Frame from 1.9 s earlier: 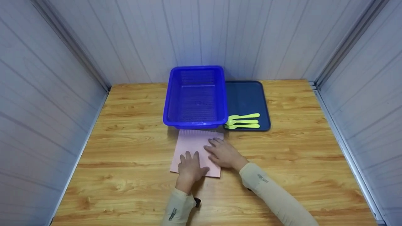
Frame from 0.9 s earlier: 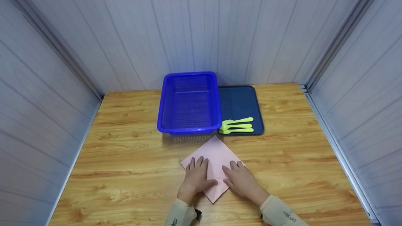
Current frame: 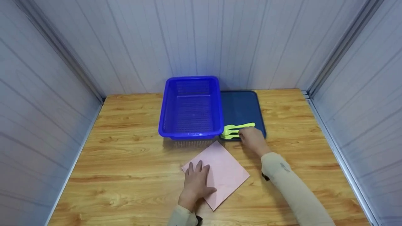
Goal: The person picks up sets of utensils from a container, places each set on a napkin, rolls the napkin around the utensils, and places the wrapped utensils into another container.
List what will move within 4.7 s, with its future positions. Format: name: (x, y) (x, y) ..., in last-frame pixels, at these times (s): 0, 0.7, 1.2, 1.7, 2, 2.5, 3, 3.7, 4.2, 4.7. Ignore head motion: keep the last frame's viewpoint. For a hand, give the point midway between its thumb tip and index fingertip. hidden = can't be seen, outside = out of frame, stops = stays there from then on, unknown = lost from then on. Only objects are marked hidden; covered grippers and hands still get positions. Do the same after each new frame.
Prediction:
yellow plastic fork: (236, 136) (237, 134) (234, 145) (216, 164) (213, 163) (209, 165) (208, 166) (208, 168) stops
right hand: (237, 136) (240, 135) (235, 148) (216, 165) (210, 162) (205, 164) (205, 166) (207, 164) (237, 135) (235, 131)

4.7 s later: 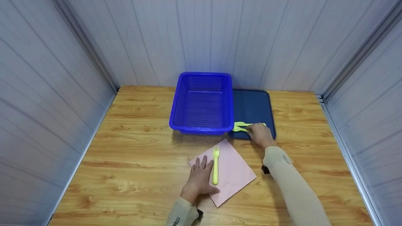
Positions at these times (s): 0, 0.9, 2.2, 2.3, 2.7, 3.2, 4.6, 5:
yellow plastic spoon: (245, 130) (246, 145) (223, 163) stops
yellow plastic knife: (249, 124) (249, 124) (249, 124) (249, 124) (249, 124) (248, 126) (231, 160) (229, 162)
right hand: (245, 130) (242, 145) (220, 160) (223, 157) (244, 131) (251, 129) (230, 158) (227, 161)

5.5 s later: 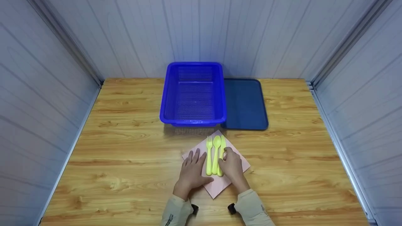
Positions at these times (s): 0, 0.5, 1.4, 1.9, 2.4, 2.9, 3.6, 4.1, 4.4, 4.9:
pink napkin: (216, 163) (216, 163) (216, 159) (216, 159) (216, 158) (216, 158) (214, 158) (211, 158) (209, 156) (209, 155)
left hand: (207, 164) (205, 167) (203, 166) (217, 175) (219, 178) (217, 177) (219, 177) (217, 176) (216, 175) (214, 174)
right hand: (220, 153) (215, 185) (217, 166) (218, 162) (221, 165) (223, 167) (234, 162) (222, 167) (218, 166) (216, 166)

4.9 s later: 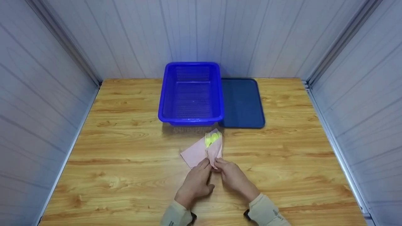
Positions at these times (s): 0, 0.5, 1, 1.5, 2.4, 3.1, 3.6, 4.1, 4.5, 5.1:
pink napkin: (207, 153) (207, 152) (205, 151) (205, 149) (206, 150) (205, 150) (206, 151) (210, 150) (214, 146) (215, 145)
left hand: (212, 171) (207, 166) (207, 166) (208, 166) (207, 166) (185, 147) (189, 153) (199, 149) (214, 149) (218, 150)
right hand: (214, 164) (210, 162) (206, 159) (206, 154) (209, 147) (205, 152) (205, 153) (206, 153) (211, 153) (216, 148)

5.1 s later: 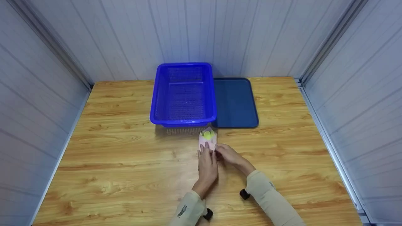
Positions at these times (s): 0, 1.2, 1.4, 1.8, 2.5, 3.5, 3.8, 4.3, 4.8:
pink napkin: (208, 146) (209, 150) (208, 150) (208, 150) (208, 150) (208, 149) (208, 151) (208, 153) (211, 155)
left hand: (212, 151) (204, 147) (204, 147) (204, 147) (203, 151) (203, 152) (203, 153) (204, 155) (210, 156)

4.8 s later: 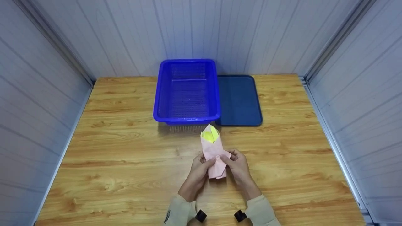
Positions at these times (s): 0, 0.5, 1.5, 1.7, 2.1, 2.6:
pink napkin: (214, 154) (217, 149) (213, 144) (209, 133) (199, 103) (193, 98)
left hand: (213, 154) (218, 151) (213, 147) (209, 137) (195, 105) (186, 97)
right hand: (219, 153) (229, 149) (217, 147) (216, 137) (205, 104) (195, 96)

